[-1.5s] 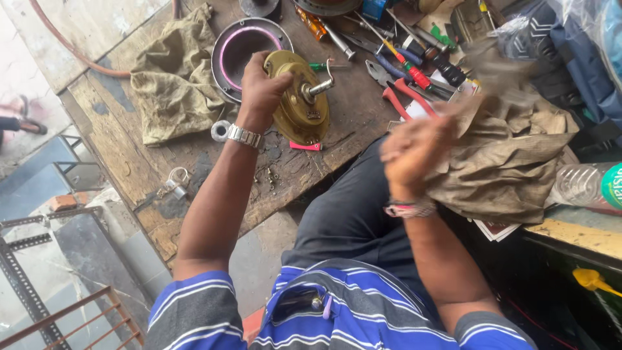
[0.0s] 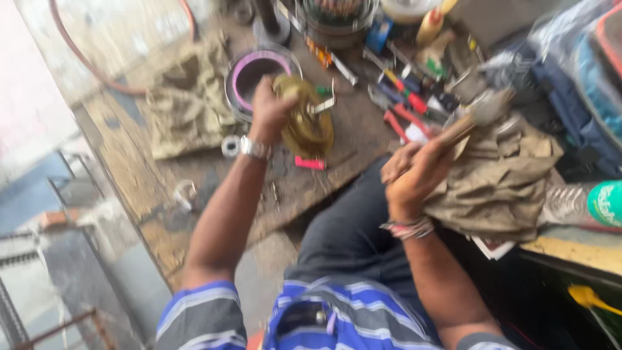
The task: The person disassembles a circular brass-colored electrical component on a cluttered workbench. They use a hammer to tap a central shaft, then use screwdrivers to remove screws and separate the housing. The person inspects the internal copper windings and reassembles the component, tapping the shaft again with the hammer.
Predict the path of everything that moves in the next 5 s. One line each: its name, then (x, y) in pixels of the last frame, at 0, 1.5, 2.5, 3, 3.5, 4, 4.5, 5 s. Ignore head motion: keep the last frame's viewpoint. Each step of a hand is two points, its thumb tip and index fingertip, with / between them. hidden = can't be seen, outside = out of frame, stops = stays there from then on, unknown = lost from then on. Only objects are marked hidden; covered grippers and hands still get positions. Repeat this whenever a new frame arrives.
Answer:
ball-peen hammer with wooden handle: (466, 124) (449, 117) (365, 146) stops
left hand: (298, 95)/(286, 80) (298, 99)/(283, 77) (301, 99)/(283, 85) (301, 101)/(281, 88) (295, 101)/(274, 89) (294, 101)/(273, 87) (297, 100)/(278, 87) (291, 102)/(273, 91)
right hand: (400, 140)/(388, 139) (390, 159)/(381, 156) (356, 116)/(362, 106) (339, 90)/(338, 97) (393, 155)/(395, 135) (332, 89)/(331, 88) (327, 112)/(322, 103) (315, 113)/(317, 106)

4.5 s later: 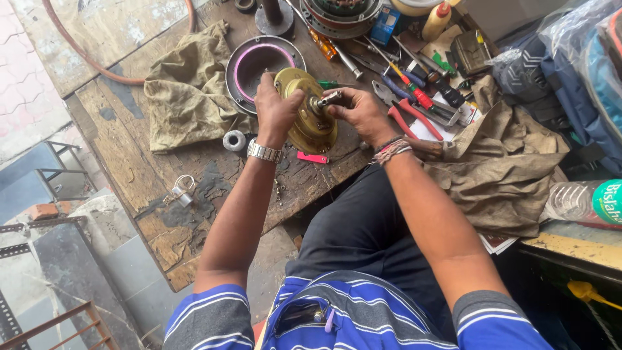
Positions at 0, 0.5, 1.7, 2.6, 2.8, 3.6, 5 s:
ball-peen hammer with wooden handle: (416, 145) (416, 145) (406, 125) (468, 106) (400, 100) (395, 143) (374, 137)
right hand: (330, 103)/(324, 95) (317, 104)/(319, 97) (392, 145)/(388, 140) (419, 121)/(405, 119) (398, 123)/(394, 123) (395, 160)/(403, 138) (339, 81)/(337, 82)

